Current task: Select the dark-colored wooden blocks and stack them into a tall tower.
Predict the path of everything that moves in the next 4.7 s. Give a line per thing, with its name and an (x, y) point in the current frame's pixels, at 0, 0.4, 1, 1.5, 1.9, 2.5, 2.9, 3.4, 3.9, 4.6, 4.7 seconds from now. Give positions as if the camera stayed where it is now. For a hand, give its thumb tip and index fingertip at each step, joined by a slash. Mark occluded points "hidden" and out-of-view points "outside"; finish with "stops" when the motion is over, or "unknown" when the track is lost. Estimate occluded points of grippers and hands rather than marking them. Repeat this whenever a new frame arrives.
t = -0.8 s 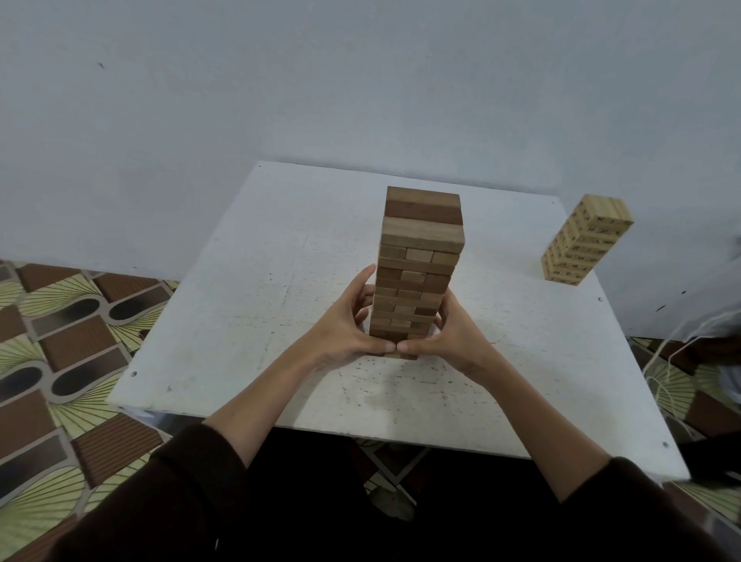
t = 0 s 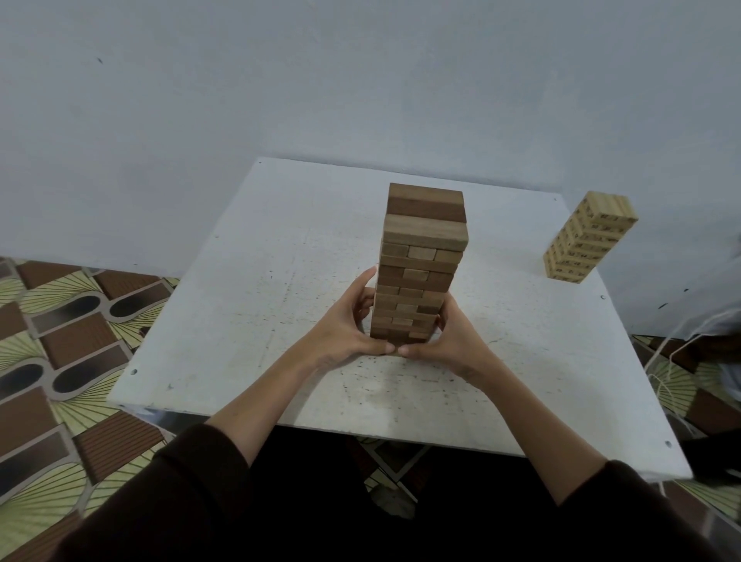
tall dark wooden block tower: (416, 270) (416, 270) (416, 270) (416, 270) (416, 270) (416, 270) (416, 270) (414, 272) (403, 259) (357, 193) (353, 187)
left hand: (395, 356)/(380, 284) (394, 355)/(382, 282) (396, 362)/(386, 284) (387, 361)/(391, 280) (387, 359)/(394, 292) (385, 362)/(388, 299) (391, 355)/(388, 299) (384, 359)/(388, 281) (379, 345)/(376, 267) (347, 275)/(342, 212) (344, 269)/(340, 207)
right hand: (398, 353)/(415, 286) (400, 353)/(415, 287) (399, 357)/(412, 289) (399, 363)/(412, 283) (400, 360)/(410, 284) (399, 361)/(407, 288) (399, 361)/(408, 286) (397, 362)/(409, 284) (388, 346)/(402, 272) (354, 274)/(367, 209) (353, 268)/(364, 203)

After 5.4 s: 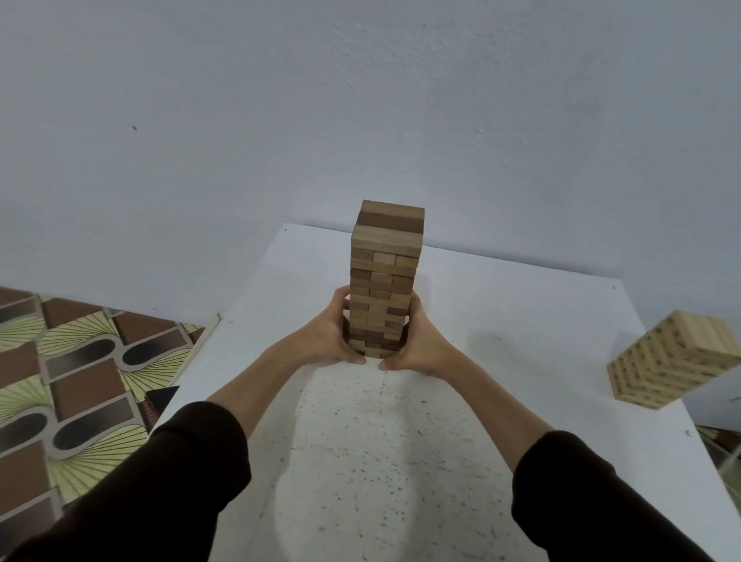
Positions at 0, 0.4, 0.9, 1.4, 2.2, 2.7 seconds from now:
small light wooden block tower: (671, 360) (671, 360) (671, 360) (671, 360) (644, 358) (540, 336)
left hand: (365, 364)/(365, 287) (350, 373)/(335, 343) (490, 441)/(484, 402) (619, 418)/(591, 347) (600, 396)/(590, 337) (509, 374)/(505, 321)
right hand: (374, 369)/(394, 286) (427, 382)/(450, 323) (591, 439)/(593, 432) (642, 413)/(672, 373) (610, 406)/(620, 354) (519, 381)/(525, 330)

